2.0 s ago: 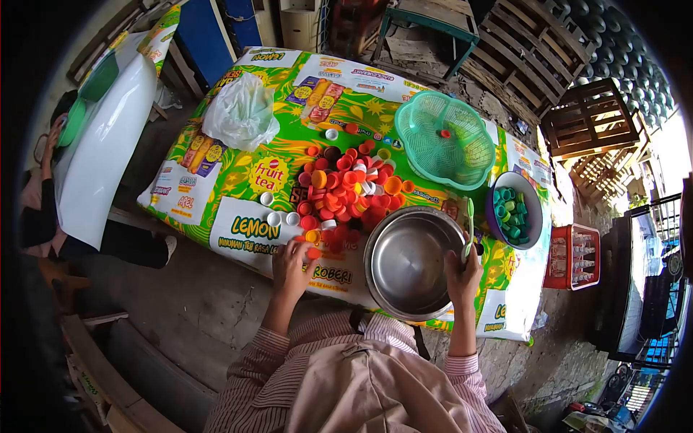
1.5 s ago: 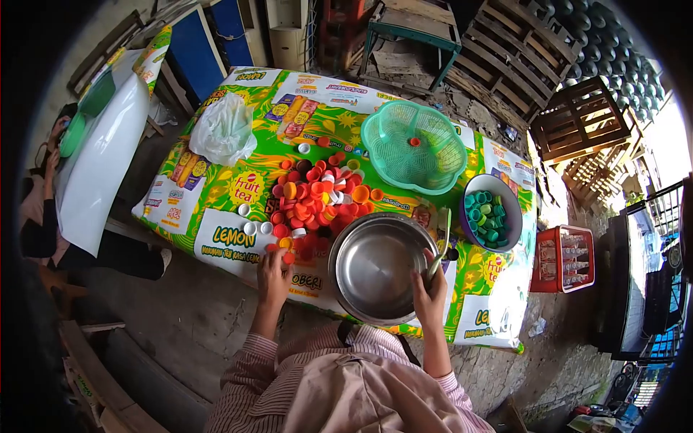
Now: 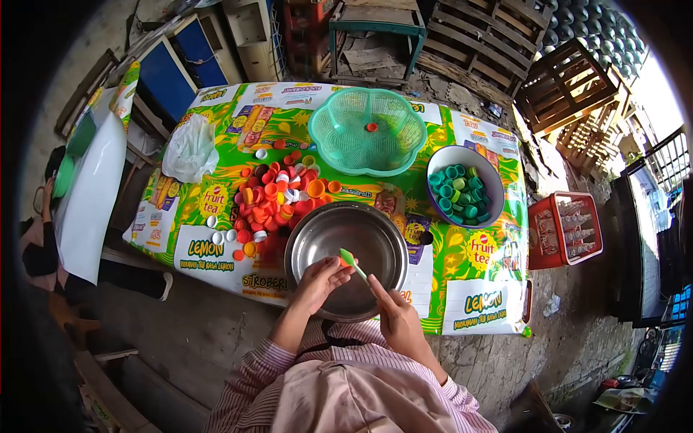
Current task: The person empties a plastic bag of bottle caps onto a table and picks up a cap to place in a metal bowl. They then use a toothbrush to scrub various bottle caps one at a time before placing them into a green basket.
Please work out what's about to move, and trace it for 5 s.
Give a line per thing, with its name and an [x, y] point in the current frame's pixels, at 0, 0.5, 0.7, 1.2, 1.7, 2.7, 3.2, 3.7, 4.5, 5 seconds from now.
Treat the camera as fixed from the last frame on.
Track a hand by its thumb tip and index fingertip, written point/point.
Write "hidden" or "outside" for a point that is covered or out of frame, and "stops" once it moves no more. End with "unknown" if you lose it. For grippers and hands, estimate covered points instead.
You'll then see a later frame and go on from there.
green and white toothbrush: [360, 271] [358, 278] [369, 271] [371, 274] [372, 269] [366, 271] [370, 269] [365, 274] [375, 271] [381, 267]
left hand: [334, 259]/[347, 257] [330, 257]/[347, 254] [337, 260]/[350, 258] [341, 264]/[350, 260] [353, 269]/[357, 262] [350, 267]/[349, 262] [346, 267]/[342, 249] [344, 267]/[326, 226] [349, 268]/[323, 224] [347, 261]/[345, 247]
right hand: [383, 305]/[377, 273] [383, 312]/[374, 282] [384, 307]/[381, 276] [385, 311]/[384, 281] [390, 305]/[386, 273] [384, 305]/[378, 276] [386, 306]/[384, 276] [379, 310]/[378, 280] [382, 307]/[384, 279] [389, 304]/[391, 275]

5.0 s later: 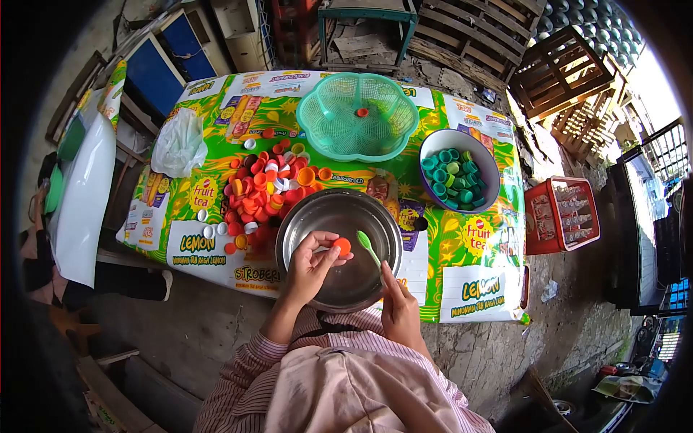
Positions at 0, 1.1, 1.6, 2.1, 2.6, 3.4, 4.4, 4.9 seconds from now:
green and white toothbrush: [374, 255] [359, 262] [358, 258] [362, 255] [372, 253] [383, 265] [376, 273] [391, 271]
orange-red bottle cap: [341, 247] [336, 246] [336, 248] [337, 249] [336, 249] [350, 200] [346, 118] [346, 118]
left hand: [338, 250]/[336, 235] [326, 243]/[337, 236] [322, 239]/[338, 244] [321, 237]/[341, 247] [321, 239]/[341, 243] [349, 206]/[352, 193] [260, 259]/[258, 252] [337, 274]/[339, 225]
right hand: [384, 293]/[385, 263] [375, 295]/[372, 267] [373, 294]/[370, 265] [375, 293]/[374, 263] [384, 292]/[384, 261] [394, 297]/[396, 269] [383, 298]/[384, 272] [393, 295]/[396, 271]

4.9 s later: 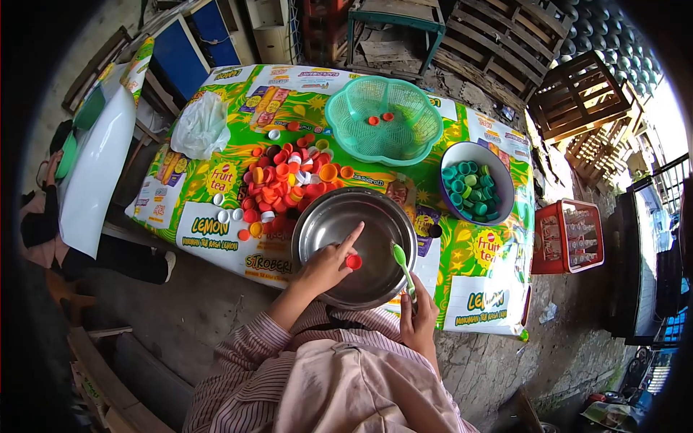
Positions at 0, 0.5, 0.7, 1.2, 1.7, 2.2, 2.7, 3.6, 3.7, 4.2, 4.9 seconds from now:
green and white toothbrush: [406, 273] [406, 271] [404, 262] [371, 265] [382, 257] [385, 255] [382, 262] [392, 262] [384, 265] stops
red bottle cap: [353, 262] [357, 262] [360, 254] [361, 243] [362, 246] [360, 244] [364, 253] [359, 249] [359, 247] [370, 252] [356, 245]
left hand: [351, 271]/[359, 222] [352, 269]/[361, 240] [356, 255]/[357, 249] [348, 242]/[361, 242] [348, 243]/[361, 241] [358, 253]/[355, 245] [362, 262]/[354, 223] [361, 261]/[358, 239] [360, 260]/[360, 248] [366, 256]/[371, 253] [357, 258]/[349, 227]
right hand: [406, 296]/[411, 273] [404, 294]/[410, 273] [408, 292]/[415, 266] [387, 301]/[384, 271] [394, 295]/[392, 264] [397, 291]/[397, 261] [393, 297]/[395, 264] [400, 297]/[401, 267] [396, 298]/[398, 267] stops

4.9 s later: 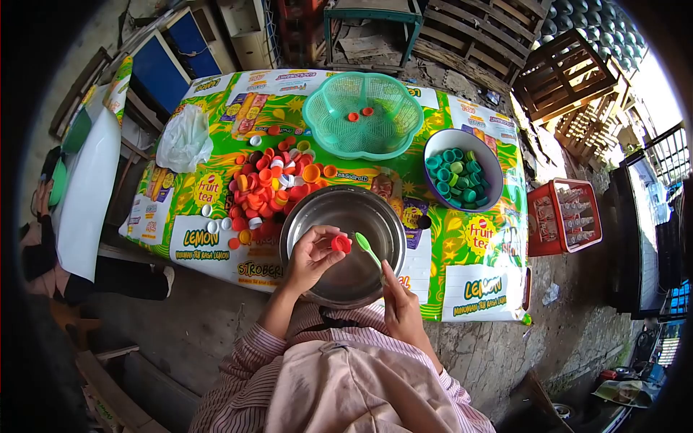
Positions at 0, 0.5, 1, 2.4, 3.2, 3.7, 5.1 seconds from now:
red bottle cap: [341, 244] [343, 245] [343, 237] [341, 247] [345, 254] [353, 254] [338, 246]
left hand: [343, 257]/[333, 226] [335, 233]/[349, 238] [343, 241]/[353, 235] [338, 229]/[338, 260] [349, 240]/[339, 267] [351, 252]/[355, 250] [329, 242]/[344, 241]
right hand: [382, 294]/[382, 263] [384, 290]/[379, 262] [378, 292]/[380, 259] [392, 290]/[381, 261] [401, 285]/[389, 257] [393, 286]/[390, 256] [365, 304]/[376, 274]

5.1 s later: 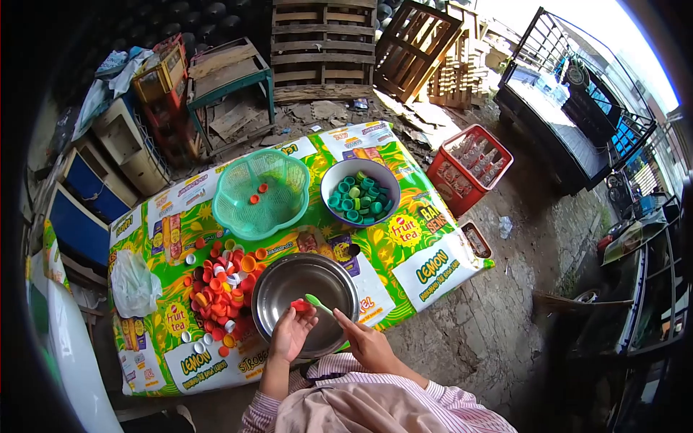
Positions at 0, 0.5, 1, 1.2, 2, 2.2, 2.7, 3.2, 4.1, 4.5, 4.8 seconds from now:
green and white toothbrush: [327, 310] [315, 318] [303, 321] [311, 322] [319, 323] [310, 328] [309, 304] [298, 304] [322, 314] [296, 303] [287, 306]
red bottle cap: [300, 306] [288, 308] [294, 315] [285, 304] [287, 314] [288, 309] [260, 216] [251, 219] [270, 218] [172, 223] [137, 258]
left hand: [291, 308]/[302, 300] [281, 311]/[290, 301] [289, 316]/[292, 302] [287, 312]/[285, 295] [290, 322]/[289, 306] [282, 314]/[292, 301] [256, 221]/[260, 209] [242, 215]/[230, 192] [271, 225]/[272, 212] [174, 235]/[176, 212] [143, 272]/[137, 247]
right hand: [345, 335]/[338, 310] [332, 349]/[327, 322] [317, 353]/[316, 325] [325, 354]/[325, 329] [330, 356]/[334, 329] [323, 360]/[318, 333] [318, 337]/[316, 310] [310, 332]/[304, 307] [320, 333]/[325, 310] [299, 325]/[297, 303] [292, 327]/[288, 307]

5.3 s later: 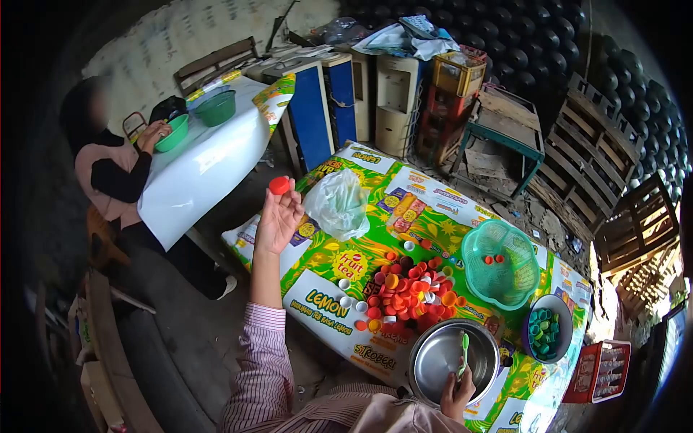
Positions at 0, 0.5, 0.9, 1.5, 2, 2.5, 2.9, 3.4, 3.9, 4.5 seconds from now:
green and white toothbrush: [463, 357] [480, 374] [498, 383] [511, 415] [511, 403] [494, 390] [499, 396] [493, 391] [495, 394] [469, 379]
red bottle cap: [279, 185] [368, 282] [472, 289] [499, 287] [499, 294] stops
orange bottle cap: [461, 302] [461, 302] [461, 302] [461, 302] [461, 302] [461, 302] [463, 297] [456, 364] [449, 359] [461, 361]
left hand: [264, 191]/[286, 177] [363, 288]/[363, 269] [471, 295]/[469, 271] [495, 296]/[504, 266] [495, 262]/[498, 246] [460, 306]/[463, 298] [460, 301]/[460, 296] [453, 370]/[465, 359] [446, 366]/[461, 343] [455, 359]/[459, 360]
right hand: [454, 374]/[463, 358] [472, 392]/[476, 378] [487, 399]/[494, 385] [497, 425]/[508, 416] [499, 415]/[508, 405] [483, 402]/[494, 388] [487, 408]/[499, 396] [483, 404]/[493, 391] [485, 407]/[497, 393] [466, 406]/[479, 386]

